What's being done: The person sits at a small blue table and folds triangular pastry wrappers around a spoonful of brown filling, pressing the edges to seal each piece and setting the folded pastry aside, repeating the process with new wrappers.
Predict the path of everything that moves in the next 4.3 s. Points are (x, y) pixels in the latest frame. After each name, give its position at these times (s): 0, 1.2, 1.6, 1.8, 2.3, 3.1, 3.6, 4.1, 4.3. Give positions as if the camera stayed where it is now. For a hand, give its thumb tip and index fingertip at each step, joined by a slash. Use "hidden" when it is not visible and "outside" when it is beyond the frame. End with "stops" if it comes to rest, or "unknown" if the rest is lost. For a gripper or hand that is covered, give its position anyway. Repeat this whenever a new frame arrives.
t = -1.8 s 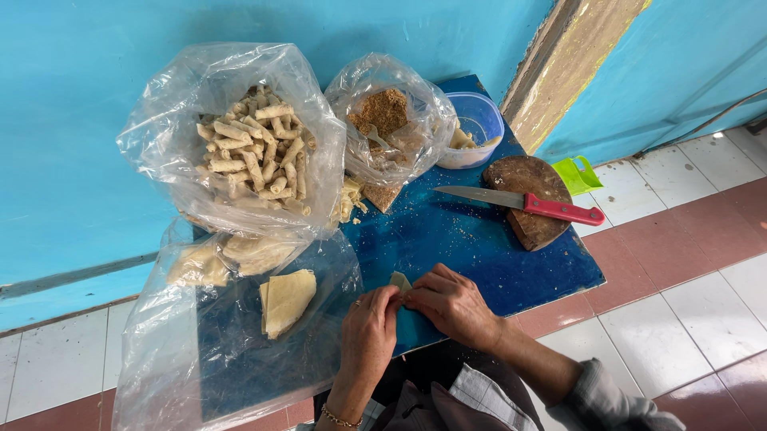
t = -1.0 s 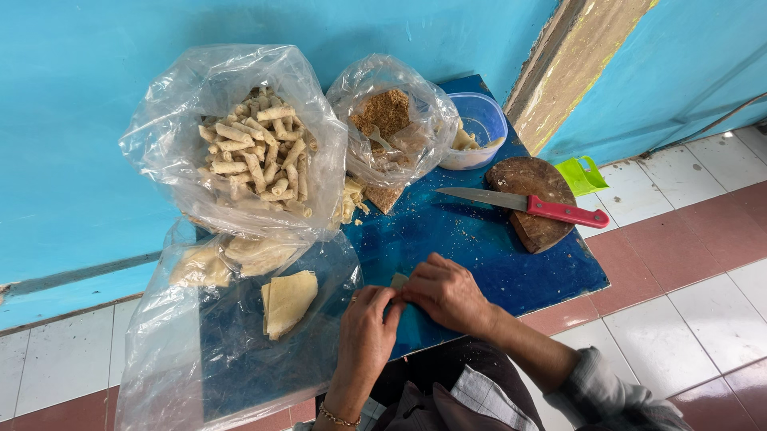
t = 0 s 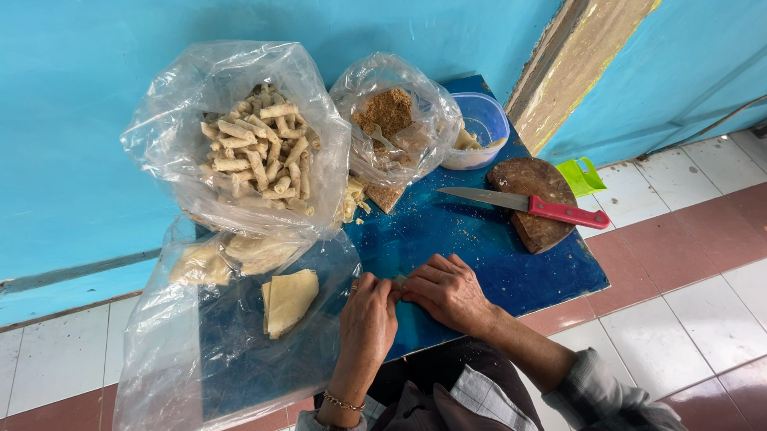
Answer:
triangular pastry wrapper: (397, 286) (402, 281) (348, 176) hidden hidden hidden hidden hidden hidden
large clear plastic bag of rolled pastries: (246, 141) (246, 141) (246, 141) (246, 141) (259, 107) (236, 109) (234, 119) (210, 121) (210, 121)
left hand: (397, 294)/(392, 292) (390, 282)/(386, 288) (355, 308)/(353, 309) (304, 311)/(303, 312) (161, 89)/(139, 87) (65, 72)/(60, 75) (67, 120)/(51, 123) (298, 323)/(288, 314) (288, 318)/(283, 313)
right hand: (405, 300)/(407, 287) (401, 295)/(400, 272) (354, 182)/(346, 173) (283, 147)/(262, 125) (335, 25)/outside (306, 40)/(309, 38) (302, 79)/(306, 37) (326, 301)/(312, 291) (316, 301)/(310, 290)

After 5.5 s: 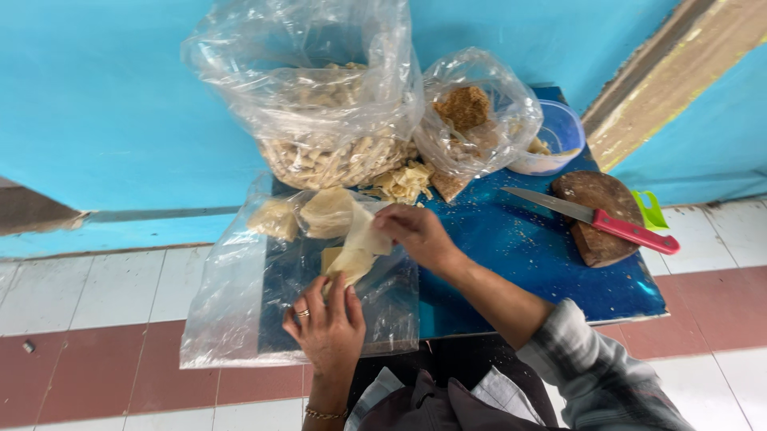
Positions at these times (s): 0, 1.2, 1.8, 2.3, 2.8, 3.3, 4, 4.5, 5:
triangular pastry wrapper: (363, 239) (452, 297) (455, 296) stops
left hand: (351, 289)/(340, 277) (432, 318)/(433, 306) (436, 319)/(437, 304) (439, 317)/(441, 301) (442, 317)/(443, 301) (442, 316)/(443, 302) (446, 320)/(447, 307) (446, 319)/(446, 307) (442, 314)/(443, 302)
right hand: (380, 223)/(375, 223) (524, 147)/(526, 138) (501, 154)/(515, 122) (472, 292)/(450, 277) (475, 294)/(450, 271) (494, 267)/(479, 260) (455, 134)/(455, 128) (457, 134)/(460, 131) (473, 133)/(467, 138)

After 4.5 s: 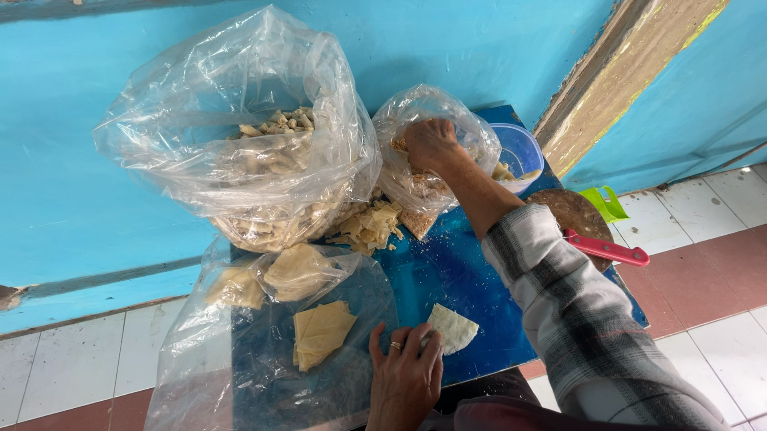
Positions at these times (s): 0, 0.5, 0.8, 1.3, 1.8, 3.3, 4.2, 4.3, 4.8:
triangular pastry wrapper: (452, 328) (447, 327) (444, 324) (440, 325) (436, 323) (440, 329) (439, 325) (439, 326) (433, 327)
small pale plastic spoon: hidden (421, 158) (425, 161) (448, 269) (451, 322) (415, 171) stops
left hand: (437, 352)/(436, 339) (433, 349)/(432, 337) (429, 346)/(428, 332) (416, 335)/(415, 320) (429, 339)/(413, 298) (419, 343)/(414, 331) (427, 346)/(424, 320) (428, 344)/(424, 321) (429, 357)/(428, 322)
right hand: (421, 156)/(424, 153) (436, 156)/(431, 161) (444, 160)/(436, 162) (471, 266)/(466, 260) (475, 324)/(462, 309) (462, 336)/(469, 313) (456, 327)/(465, 324) (455, 325)/(464, 319) (444, 358)/(441, 331)

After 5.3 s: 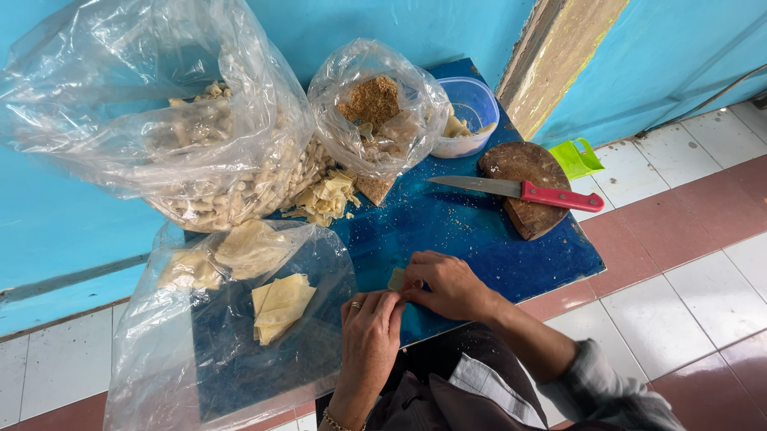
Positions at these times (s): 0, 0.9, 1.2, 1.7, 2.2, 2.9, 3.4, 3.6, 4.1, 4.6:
triangular pastry wrapper: (398, 283) (396, 280) (396, 276) (399, 277) (399, 277) (386, 273) (155, 65) hidden hidden hidden
triangular pastry wrapper: hidden hidden hidden hidden hidden (288, 303) (288, 303) (292, 303) (300, 282) (392, 270)
left hand: (401, 306)/(398, 297) (398, 297)/(396, 290) (392, 285)/(387, 286) (392, 292)/(391, 285) (396, 291)/(395, 282) (384, 269)/(383, 278) (269, 316)/(267, 315) (281, 311)/(275, 306) (297, 282)/(284, 277) (354, 295)/(354, 286)
right hand: (406, 297)/(406, 289) (403, 290)/(404, 282) (405, 298)/(403, 287) (405, 294)/(404, 282) (413, 285)/(406, 276) (392, 278)/(386, 267) (225, 74)/(161, 50) (300, 298)/(290, 285) (316, 268)/(313, 267) (413, 274)/(401, 265)

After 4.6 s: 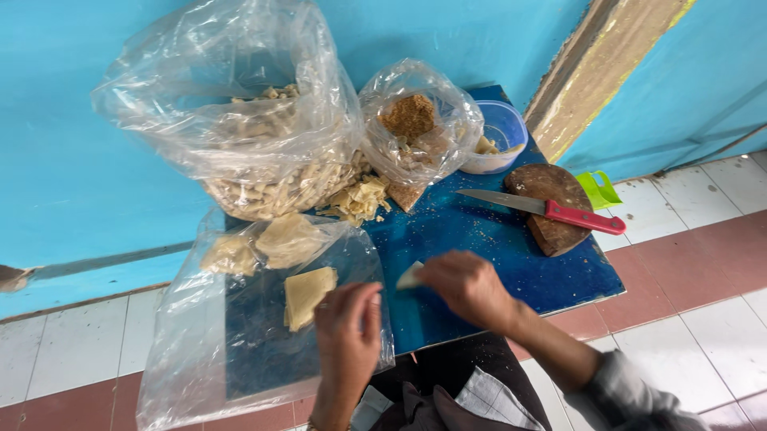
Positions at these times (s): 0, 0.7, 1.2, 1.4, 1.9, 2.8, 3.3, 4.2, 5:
triangular pastry wrapper: (412, 277) (432, 304) (438, 304) (437, 303) (431, 300) (425, 298) (430, 303) stops
small pale plastic spoon: (405, 150) (405, 142) (406, 139) (406, 137) (425, 143) (439, 294) (443, 289) (422, 132) (398, 140)
left hand: (374, 298)/(375, 289) (413, 329)/(414, 317) (422, 331)/(421, 317) (420, 330)/(419, 317) (414, 324)/(413, 311) (422, 303)/(407, 269) (412, 317)/(405, 301) (424, 315)/(421, 306) (404, 317)/(399, 313)
right hand: (431, 284)/(421, 274) (407, 138)/(407, 137) (414, 139)/(413, 142) (421, 135)/(423, 147) (443, 148)/(438, 150) (461, 299)/(452, 286) (472, 292)/(462, 281) (446, 136)/(439, 133) (452, 181)/(450, 135)

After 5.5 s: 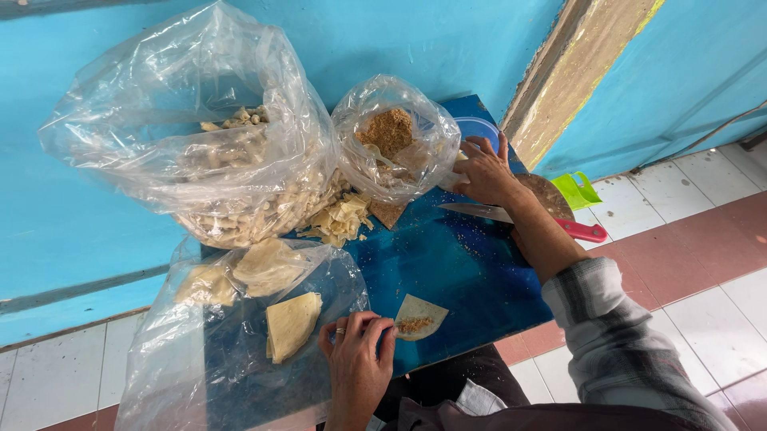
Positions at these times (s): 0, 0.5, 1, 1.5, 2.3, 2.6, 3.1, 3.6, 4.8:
triangular pastry wrapper: (418, 318) (418, 318) (413, 321) (417, 316) (415, 321) (417, 317) (414, 316) (415, 317) (406, 308)
left hand: (395, 333)/(390, 329) (396, 334)/(391, 327) (395, 334)/(390, 327) (394, 333)/(390, 325) (395, 335)/(386, 335) (396, 338)/(385, 333) (401, 331)/(394, 328) (412, 342)/(411, 324) (398, 316)/(396, 318)
right hand: (454, 193)/(451, 174) (469, 178)/(472, 156) (437, 313)/(405, 303) (441, 288)/(407, 291) (433, 305)/(412, 303) (444, 294)/(436, 284) (429, 317)/(435, 302) (427, 346)/(423, 316) (411, 322)/(411, 316)

